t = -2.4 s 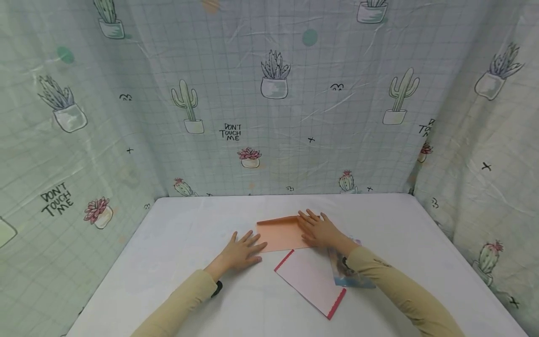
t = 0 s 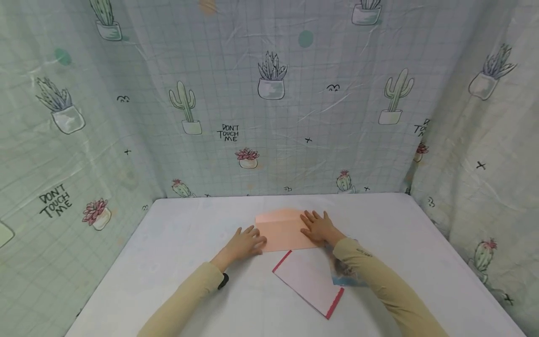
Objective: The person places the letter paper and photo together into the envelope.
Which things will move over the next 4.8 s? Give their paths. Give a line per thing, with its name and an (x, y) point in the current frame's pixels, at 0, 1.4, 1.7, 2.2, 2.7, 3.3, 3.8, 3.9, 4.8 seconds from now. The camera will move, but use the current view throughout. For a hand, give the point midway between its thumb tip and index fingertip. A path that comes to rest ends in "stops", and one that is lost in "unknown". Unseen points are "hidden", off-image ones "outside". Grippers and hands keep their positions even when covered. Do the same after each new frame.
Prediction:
right hand: (301, 223) (303, 224) (303, 226) (302, 237) (303, 251) (302, 268) (300, 274) (300, 274) (314, 259)

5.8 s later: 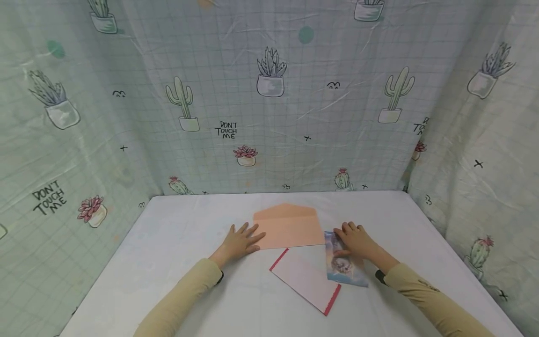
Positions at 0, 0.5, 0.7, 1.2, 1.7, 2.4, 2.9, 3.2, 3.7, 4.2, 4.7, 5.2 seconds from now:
kitten photo: (345, 257) (346, 259) (346, 259) (345, 251) (335, 229) (307, 210) (305, 203) (306, 200) (305, 199) (301, 200) (294, 204) (290, 207)
right hand: (334, 245) (339, 240) (341, 233) (340, 226) (348, 207) (329, 206) (325, 194) (325, 190) (325, 189) (319, 188) (310, 191) (309, 199)

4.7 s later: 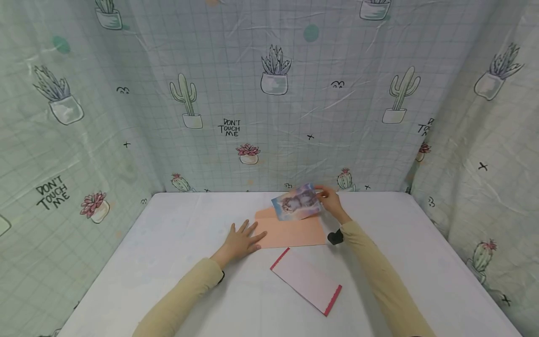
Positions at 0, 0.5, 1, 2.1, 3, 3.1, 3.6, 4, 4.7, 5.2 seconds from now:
kitten photo: (296, 203) (292, 207) (290, 208) (287, 211) (287, 213) (287, 213) stops
right hand: (312, 191) (311, 199) (308, 198) (306, 205) (304, 204) (303, 203) (293, 206) (283, 209) (281, 213) (277, 214)

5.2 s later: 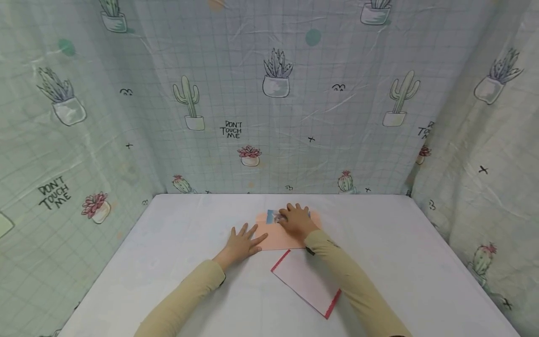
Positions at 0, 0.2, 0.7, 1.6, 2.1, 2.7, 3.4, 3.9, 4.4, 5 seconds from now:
right hand: (278, 217) (278, 218) (273, 217) (270, 224) (273, 229) (274, 230) (271, 230) (273, 228) (283, 231) (298, 244)

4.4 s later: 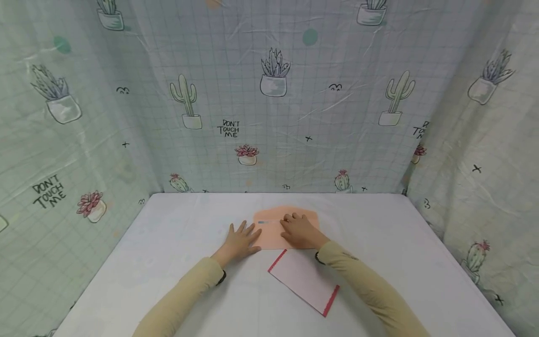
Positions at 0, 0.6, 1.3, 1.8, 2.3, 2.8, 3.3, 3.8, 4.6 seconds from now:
red-edged letter paper: (304, 282) (304, 282) (304, 282) (303, 282) (303, 283) (303, 283) (306, 284) (310, 272) (300, 224)
right hand: (280, 229) (294, 242) (286, 263) (274, 272) (272, 274) (275, 273) (278, 273) (285, 249) (312, 203)

